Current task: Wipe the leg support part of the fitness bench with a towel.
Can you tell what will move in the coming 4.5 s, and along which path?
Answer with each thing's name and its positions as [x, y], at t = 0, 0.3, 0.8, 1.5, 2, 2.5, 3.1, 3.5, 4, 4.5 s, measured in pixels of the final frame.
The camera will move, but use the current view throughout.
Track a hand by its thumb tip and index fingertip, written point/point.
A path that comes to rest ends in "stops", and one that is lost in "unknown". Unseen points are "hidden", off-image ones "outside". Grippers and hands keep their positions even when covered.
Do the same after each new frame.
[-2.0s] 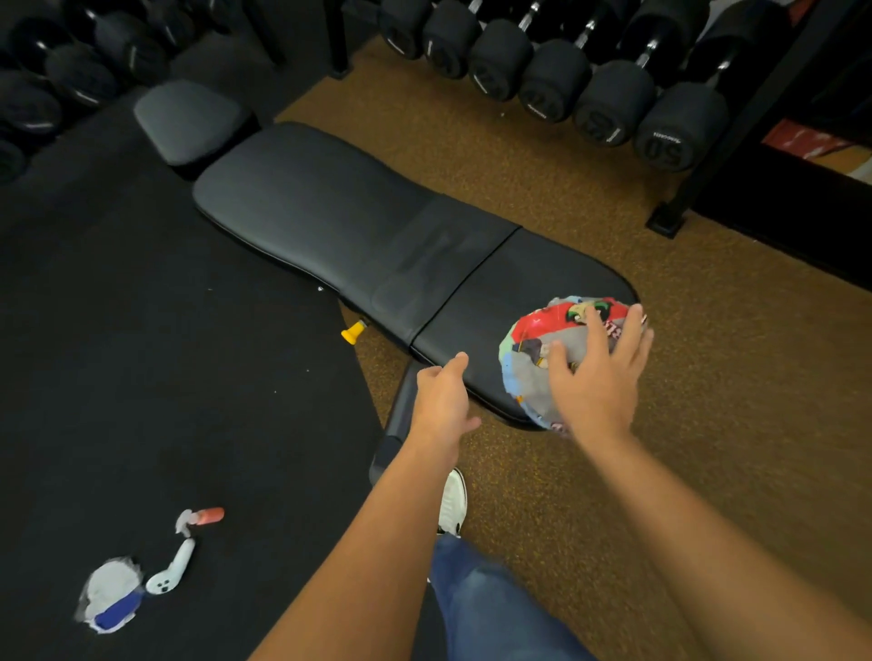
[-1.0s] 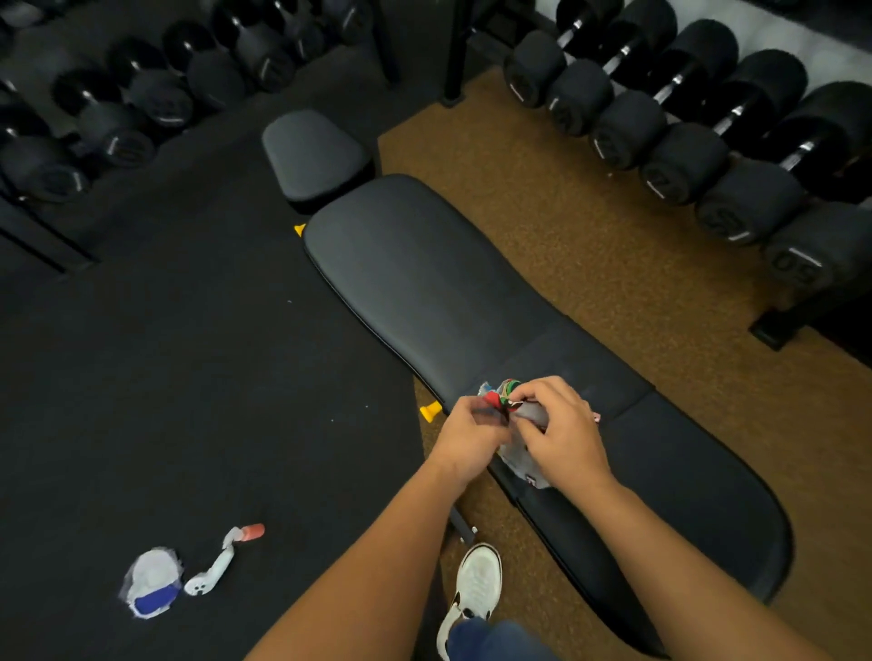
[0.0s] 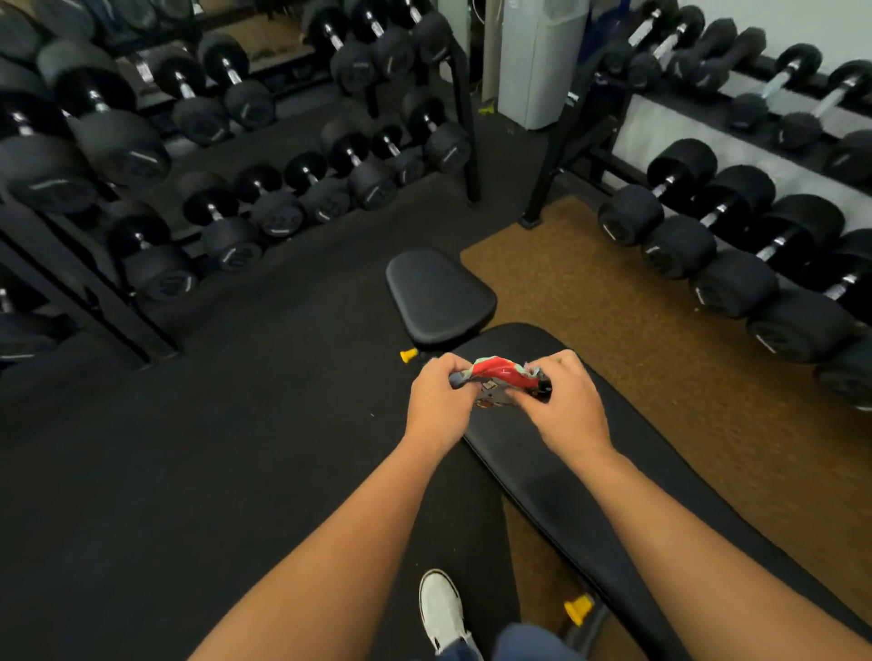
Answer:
round gray cartoon-print towel: [499, 382] [448, 330] [421, 278] [413, 300] [411, 297] [404, 288] [400, 285] [399, 281] [401, 273] [420, 260]
left hand: [477, 382]/[481, 379] [427, 321]/[426, 316] [404, 280]/[403, 275] [390, 294]/[390, 292] [376, 285]/[382, 284] [368, 281]/[384, 287] [369, 279]/[384, 284] [372, 280]/[386, 287] [375, 276]/[388, 282] [391, 257]/[397, 266]
right hand: [507, 393]/[520, 375] [458, 327]/[475, 330] [438, 282]/[441, 279] [399, 294]/[402, 273] [391, 305]/[382, 276] [380, 296]/[382, 285] [378, 292]/[383, 290] [377, 283]/[381, 283] [383, 266]/[393, 270] [407, 247]/[419, 252]

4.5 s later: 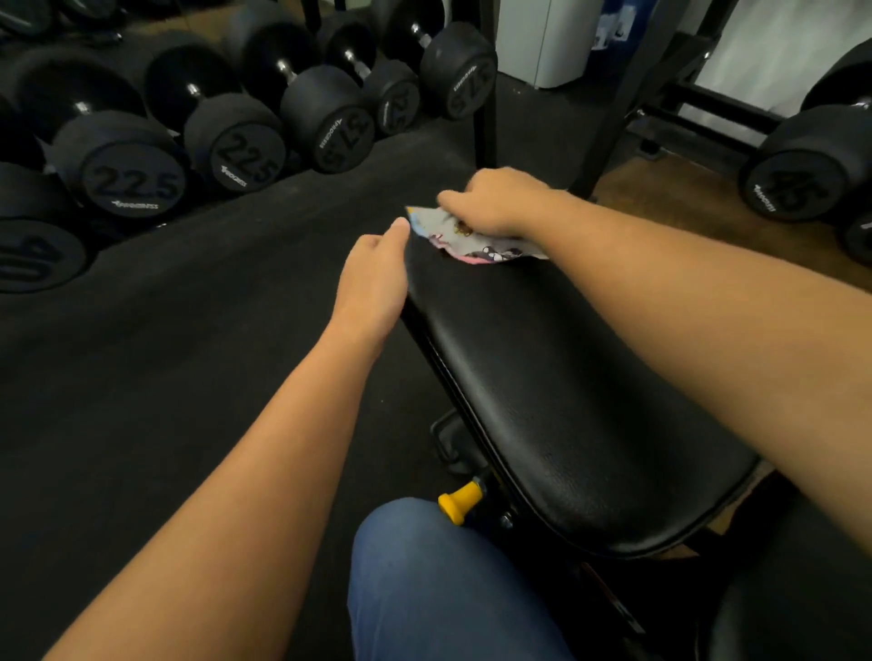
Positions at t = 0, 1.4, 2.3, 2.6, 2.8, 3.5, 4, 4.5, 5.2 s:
round gray cartoon-print towel: [473, 236] [553, 247] [691, 331] [705, 353] [727, 386] [685, 416] [672, 445] [681, 443] [645, 487]
left hand: [411, 211]/[422, 249] [469, 205]/[424, 228] [626, 313]/[591, 284] [622, 313]/[583, 285] [633, 315]/[584, 284] [637, 304]/[580, 288] [646, 325]/[594, 296] [779, 514]/[789, 433] [649, 578]/[683, 471]
right hand: [441, 198]/[466, 218] [526, 205]/[545, 227] [669, 254]/[685, 280] [695, 280]/[715, 293] [729, 316]/[774, 322] [671, 367]/[722, 331] [648, 406]/[691, 344] [821, 370]/[785, 345] [720, 302]/[705, 295]

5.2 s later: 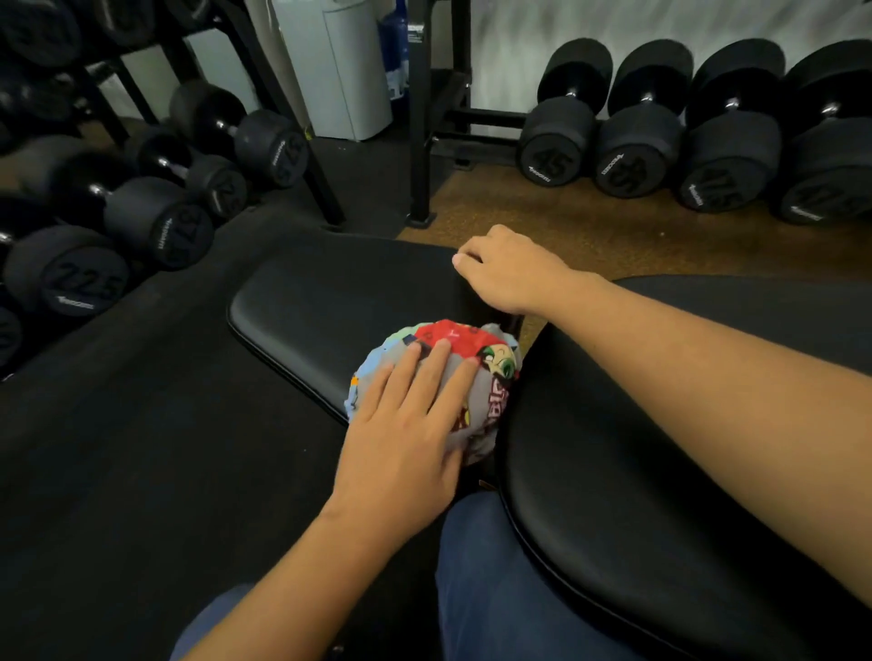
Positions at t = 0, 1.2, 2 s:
round gray cartoon-print towel: [439, 384] [326, 375] [355, 341]
left hand: [460, 440]/[459, 364] [366, 372]/[339, 328] [417, 333]/[404, 288]
right hand: [451, 251]/[457, 251] [426, 241]/[426, 252] [443, 246]/[443, 261]

